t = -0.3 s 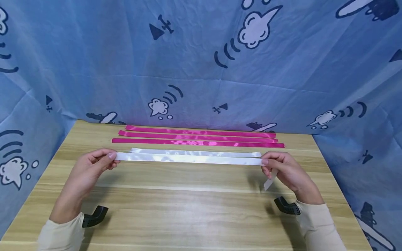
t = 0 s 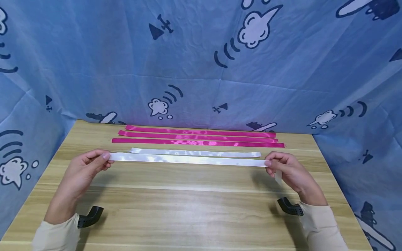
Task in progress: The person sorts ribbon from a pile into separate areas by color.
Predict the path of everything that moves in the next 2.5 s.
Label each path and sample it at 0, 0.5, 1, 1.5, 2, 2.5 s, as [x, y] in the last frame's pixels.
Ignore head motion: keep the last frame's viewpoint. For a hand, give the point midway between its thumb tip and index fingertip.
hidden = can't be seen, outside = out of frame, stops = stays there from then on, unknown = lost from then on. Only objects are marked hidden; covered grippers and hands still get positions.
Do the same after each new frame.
left hand: [118, 154] [111, 155] [111, 157] [115, 159] [120, 163] [123, 163]

